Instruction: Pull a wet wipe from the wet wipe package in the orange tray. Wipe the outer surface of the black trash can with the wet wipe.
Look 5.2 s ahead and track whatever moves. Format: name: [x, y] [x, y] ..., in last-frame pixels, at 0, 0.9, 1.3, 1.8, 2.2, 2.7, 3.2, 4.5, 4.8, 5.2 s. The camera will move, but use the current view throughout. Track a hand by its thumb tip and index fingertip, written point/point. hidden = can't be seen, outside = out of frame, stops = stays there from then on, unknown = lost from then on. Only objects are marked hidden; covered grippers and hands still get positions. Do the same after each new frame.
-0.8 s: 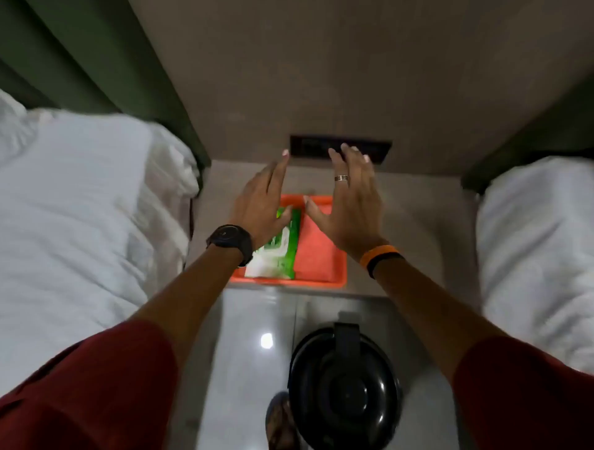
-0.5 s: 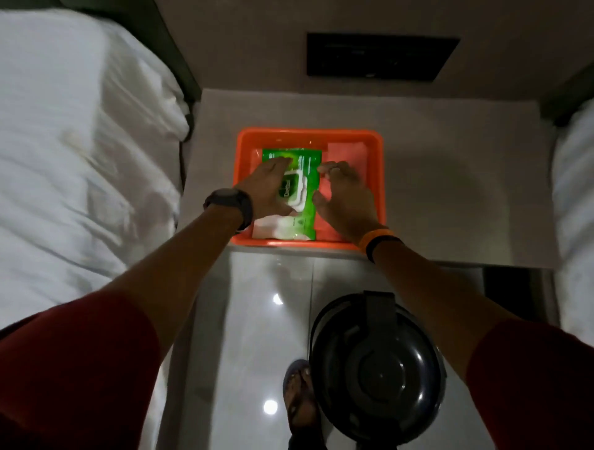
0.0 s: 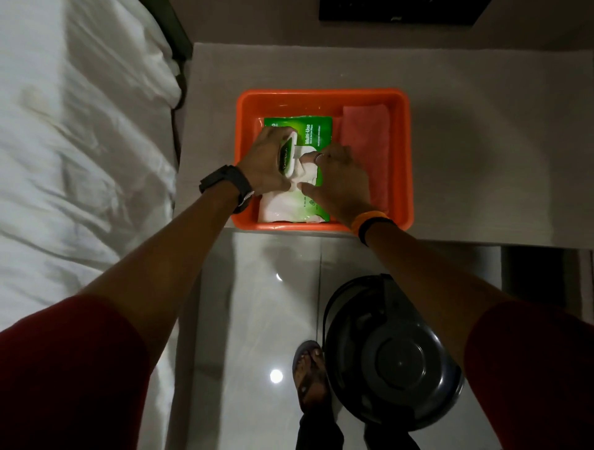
white wet wipe: [304, 165] [362, 181] [326, 179] [362, 163] [420, 193] [480, 316] [510, 358] [443, 346] [468, 329] [457, 319]
black pedal trash can: [394, 353] [394, 353] [394, 353] [394, 353] [394, 353] [394, 353] [386, 356] [385, 352] [389, 347] [399, 330]
left hand: [289, 188]/[289, 133] [307, 196]/[304, 161] [292, 176]/[301, 159] [347, 152]/[350, 140] [405, 183]/[406, 178] [459, 304]/[469, 300] [468, 388]/[462, 348] [385, 343]/[381, 336] [389, 337]/[380, 327] [437, 328]/[416, 330]
right hand: [302, 184]/[312, 162] [378, 173]/[373, 170] [338, 171]/[338, 168] [356, 160]/[353, 148] [447, 193]/[419, 184] [504, 322]/[493, 322] [518, 365]/[535, 375] [428, 375]/[425, 345] [456, 338]/[459, 320] [454, 326]/[449, 309]

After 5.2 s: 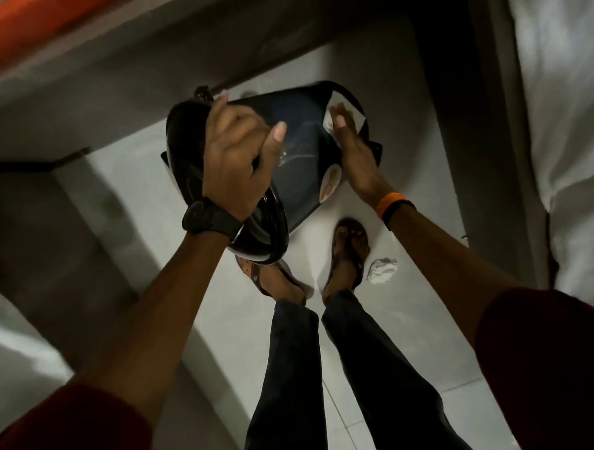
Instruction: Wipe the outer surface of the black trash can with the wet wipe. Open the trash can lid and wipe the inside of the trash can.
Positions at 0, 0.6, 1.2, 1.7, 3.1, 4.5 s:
white wet wipe: [343, 114] [287, 144] [319, 173] [360, 102] [332, 185] hidden
black pedal trash can: [269, 162] [287, 159] [292, 153] [301, 152] [275, 204] [279, 200]
left hand: [275, 122]/[271, 147] [245, 101]/[262, 128] [308, 65]/[302, 110] [347, 102]/[316, 132] [294, 114]/[271, 138] [343, 260]/[333, 194]
right hand: [336, 123]/[334, 109] [280, 184]/[274, 145] [311, 215]/[308, 171] [356, 128]/[341, 119] [353, 206]/[335, 191] [352, 242]/[352, 237]

